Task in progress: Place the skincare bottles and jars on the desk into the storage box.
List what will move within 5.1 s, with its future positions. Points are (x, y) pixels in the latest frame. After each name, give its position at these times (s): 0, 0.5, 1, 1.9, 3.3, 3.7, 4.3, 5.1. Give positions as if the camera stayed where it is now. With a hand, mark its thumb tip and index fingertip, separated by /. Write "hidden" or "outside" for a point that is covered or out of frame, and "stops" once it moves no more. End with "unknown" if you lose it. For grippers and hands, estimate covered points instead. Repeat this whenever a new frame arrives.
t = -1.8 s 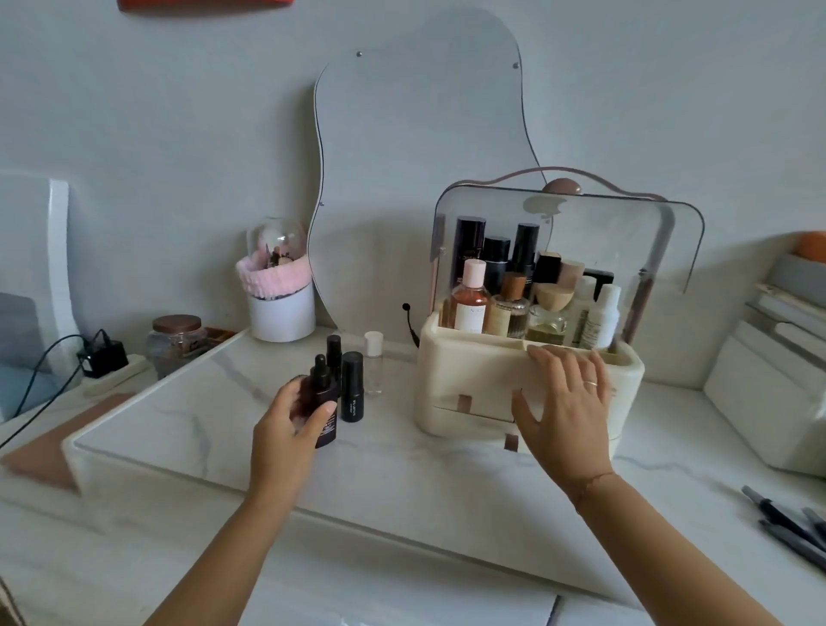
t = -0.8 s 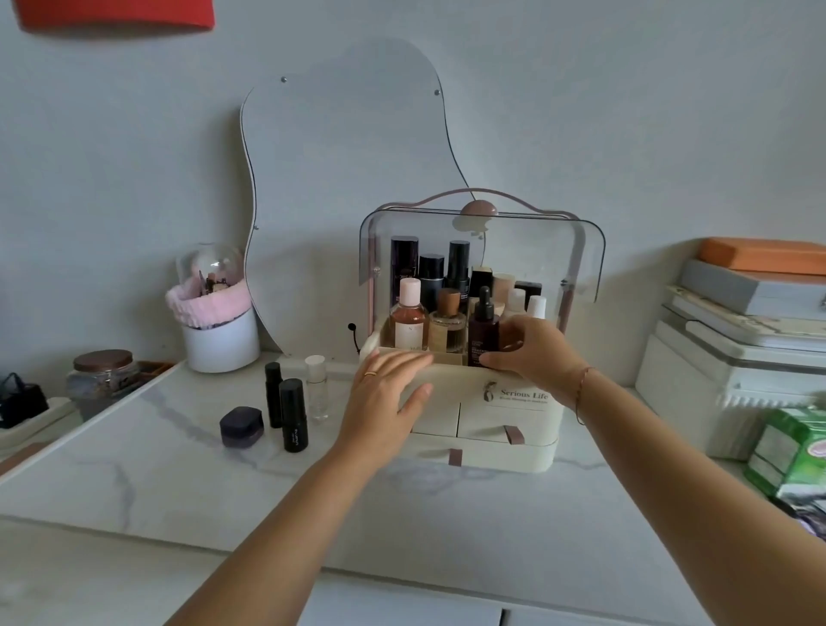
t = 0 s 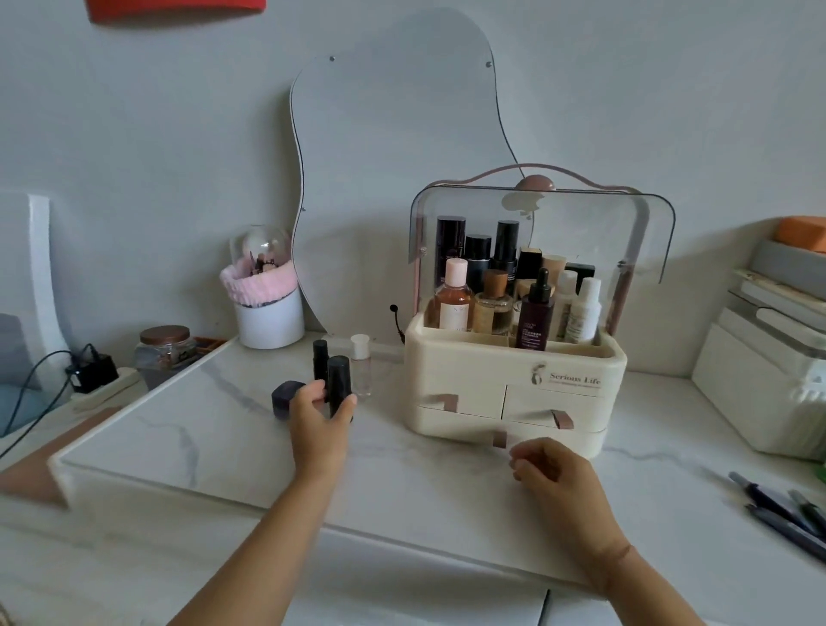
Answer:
black cylindrical bottle: (339, 386) (378, 400) (576, 335) (580, 326) stops
clear bottle with white cap: (360, 365) (360, 365) (360, 365) (360, 365) (365, 359) (425, 301) (434, 300) (432, 300)
left hand: (351, 396)/(331, 385) (393, 413)/(386, 397) (514, 367)/(502, 325) (483, 371)/(491, 334) (378, 371)/(370, 365) (445, 319)/(439, 306) (447, 320)/(439, 312) (335, 341)/(314, 326)
right hand: (519, 466)/(508, 462) (513, 467)/(507, 459) (547, 366)/(556, 339) (566, 337)/(574, 325) (492, 481)/(483, 477) (491, 480)/(482, 474) (592, 345)/(616, 326) (613, 354)/(599, 336)

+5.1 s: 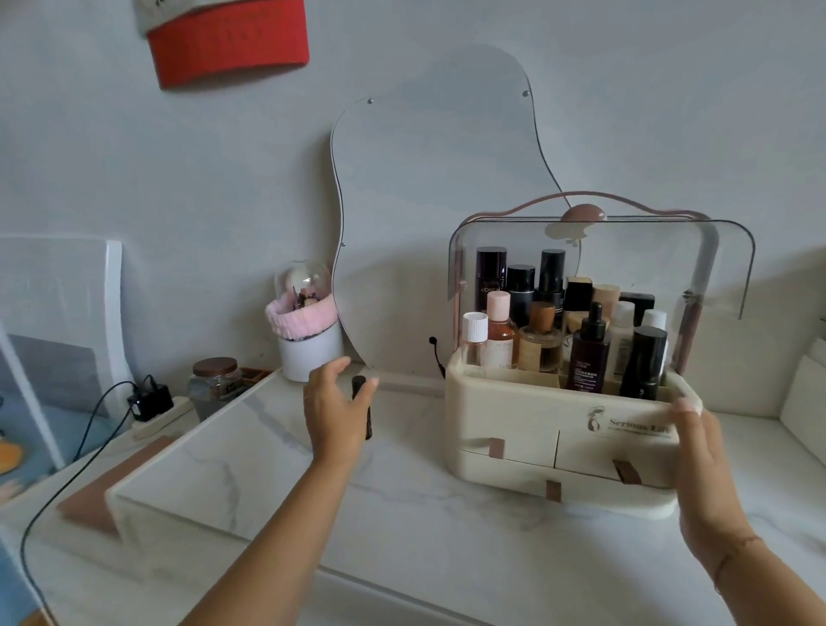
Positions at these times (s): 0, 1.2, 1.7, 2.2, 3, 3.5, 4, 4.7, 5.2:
slim black spray bottle: (361, 405) (531, 344) (524, 347) (515, 349) (515, 349) (515, 349) (512, 353) (497, 352) (495, 346)
small dark purple jar: (333, 436) (333, 436) (333, 436) (333, 436) (521, 416) (560, 358) (555, 356) (519, 358) (520, 374)
left hand: (373, 379)/(352, 363) (536, 341)/(528, 295) (523, 337)/(520, 304) (359, 415)/(334, 396) (528, 435)/(525, 379) (541, 352)/(534, 314) (525, 326)/(530, 303) (501, 326)/(504, 303) (469, 399)/(475, 378)
right hand: (685, 399)/(664, 375) (682, 404)/(664, 386) (676, 398)/(665, 385) (680, 400)/(667, 374) (537, 443)/(521, 376) (547, 382)/(559, 339) (547, 370)/(556, 331) (527, 368)/(522, 341) (544, 395)/(520, 367)

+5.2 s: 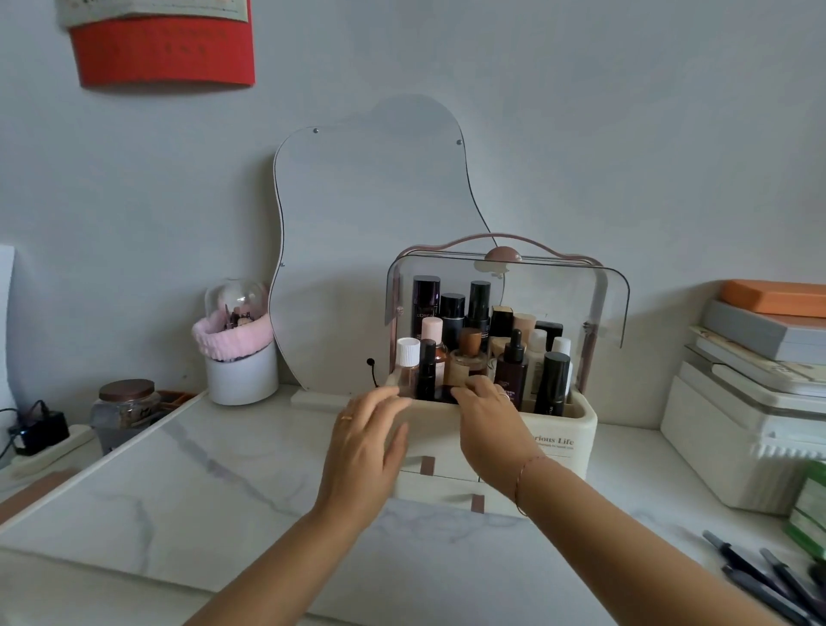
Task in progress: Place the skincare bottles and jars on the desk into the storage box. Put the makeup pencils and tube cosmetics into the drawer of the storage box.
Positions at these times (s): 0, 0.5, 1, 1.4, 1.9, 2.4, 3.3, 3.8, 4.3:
small cream drawer: (435, 458) (435, 458) (435, 458) (435, 455) (427, 498) (427, 536) stops
small cream drawer: (555, 465) (555, 465) (555, 465) (556, 482) (579, 548) (587, 587) (567, 561) stops
bunch of dark makeup pencils: (761, 577) (761, 577) (761, 577) (761, 577) (761, 577) (761, 577) (791, 596) (780, 601) (754, 543)
left hand: (402, 419)/(408, 399) (415, 476)/(384, 438) (423, 485)/(405, 446) (424, 455)/(435, 479) (426, 521)/(442, 537) (429, 573)/(444, 584) (802, 613)/(790, 528) (806, 625)/(748, 574) (810, 580)/(738, 527)
right hand: (470, 413)/(450, 388) (539, 475)/(571, 452) (548, 471)/(553, 455) (555, 468)/(527, 494) (569, 539)/(542, 565) (583, 582)/(554, 616) outside outside (785, 600)/(770, 568)

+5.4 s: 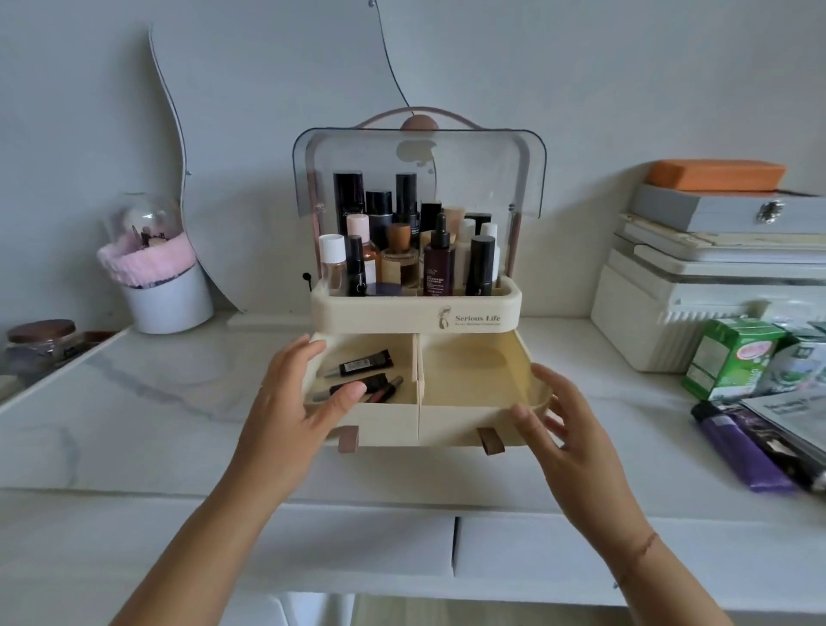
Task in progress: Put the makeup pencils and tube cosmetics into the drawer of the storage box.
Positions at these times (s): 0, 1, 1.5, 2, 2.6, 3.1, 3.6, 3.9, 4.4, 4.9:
small cream drawer: (361, 419) (361, 419) (361, 419) (361, 419) (361, 419) (361, 419) (361, 419) (358, 392) (372, 354) (371, 351)
small cream drawer: (481, 419) (481, 419) (481, 419) (481, 419) (481, 419) (481, 419) (481, 419) (478, 390) (465, 350) (464, 350)
purple cosmetic tube: (740, 449) (717, 434) (580, 352) (439, 378) (439, 378) (439, 378) (439, 378) (439, 378) hidden hidden
dark patterned cosmetic tube: (778, 447) (778, 447) (778, 447) (778, 447) (760, 441) (551, 354) (475, 368) (475, 368) hidden hidden
wide cream drawer: (384, 471) (384, 471) (384, 471) (384, 471) (384, 471) (384, 471) (384, 471) (384, 471) (384, 471) (416, 383)
left hand: (356, 386)/(329, 335) (412, 410)/(411, 393) (415, 416)/(423, 402) (419, 416)/(424, 405) (420, 407)/(421, 399) (421, 413)/(424, 397) (350, 419)/(270, 369) (335, 384)/(309, 351) (343, 359)/(320, 329) (356, 378)/(343, 363)
right hand: (516, 408)/(523, 364) (731, 464)/(744, 446) (589, 349)/(602, 338) (486, 365)/(478, 363) (780, 482)/(784, 461) (543, 359)/(548, 336) (509, 426)/(542, 361) (489, 396)/(513, 353) (477, 351)/(490, 318) (484, 371)/(504, 362)

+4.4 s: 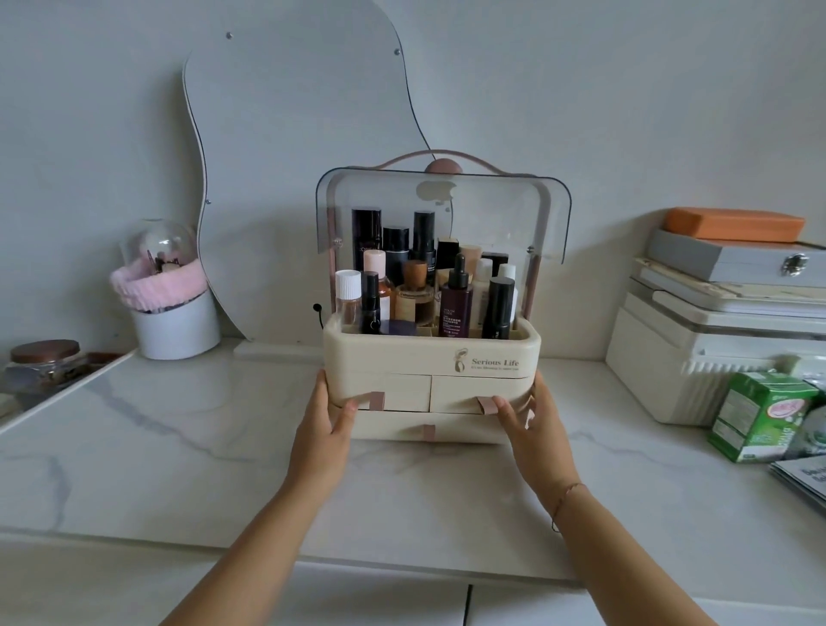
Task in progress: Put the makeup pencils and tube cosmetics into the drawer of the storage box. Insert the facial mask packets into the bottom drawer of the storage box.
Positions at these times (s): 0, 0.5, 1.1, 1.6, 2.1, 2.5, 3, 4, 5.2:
wide cream drawer: (429, 427) (428, 427) (426, 453) (430, 486) (422, 486) stops
white and teal mask packets: (804, 476) (804, 476) (804, 476) (804, 476) outside outside outside (784, 507) (449, 458)
left hand: (353, 398)/(331, 365) (365, 418)/(352, 402) (351, 445)/(347, 421) (329, 477)/(303, 448) (768, 504)/(737, 485) outside outside (692, 482)/(662, 433) (435, 481)/(405, 469)
right hand: (494, 396)/(508, 362) (499, 417)/(520, 407) (506, 454)/(532, 421) (527, 496)/(547, 457) outside outside outside outside/(810, 498) (520, 447)/(523, 477)

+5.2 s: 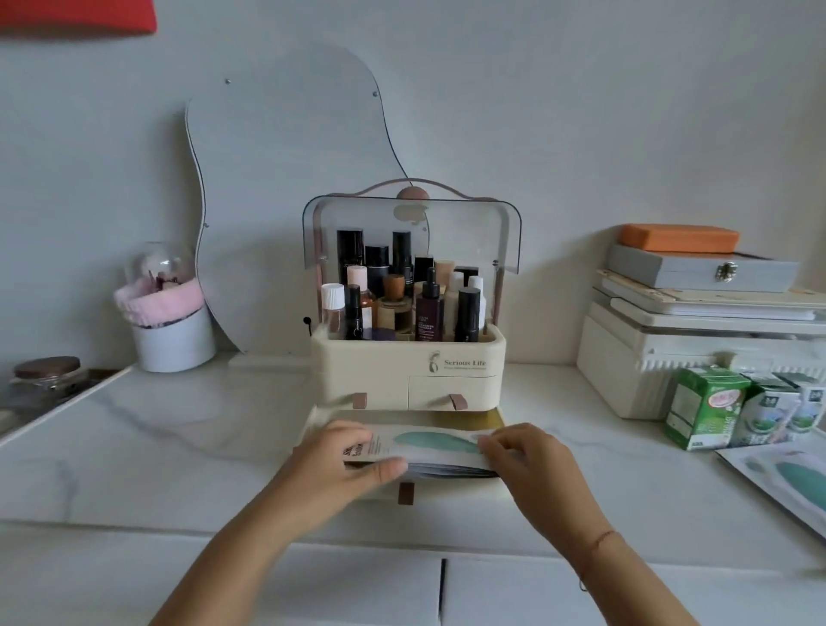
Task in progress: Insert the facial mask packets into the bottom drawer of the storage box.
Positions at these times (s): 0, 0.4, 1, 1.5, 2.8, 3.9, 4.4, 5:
wide cream drawer: (407, 485) (407, 485) (407, 485) (407, 485) (407, 485) (407, 485) (407, 485) (408, 467)
white and teal mask packets: (423, 448) (411, 440) (409, 441) (404, 441) (404, 441) hidden hidden hidden
white and teal mask packets: (787, 480) (787, 480) (787, 480) (787, 480) (669, 466) (401, 436) (397, 432) (401, 429)
left hand: (404, 459)/(381, 454) (366, 455)/(364, 433) (471, 465)/(455, 434) (778, 530)/(755, 467) (601, 454)/(596, 447) (357, 433)/(345, 461) (347, 454)/(351, 454) (343, 462)/(297, 416)
right hand: (483, 433)/(487, 461) (449, 458)/(458, 443) (516, 459)/(525, 429) outside (753, 485)/(749, 485) (469, 449)/(457, 454) (456, 452)/(447, 458) (462, 461)/(507, 415)

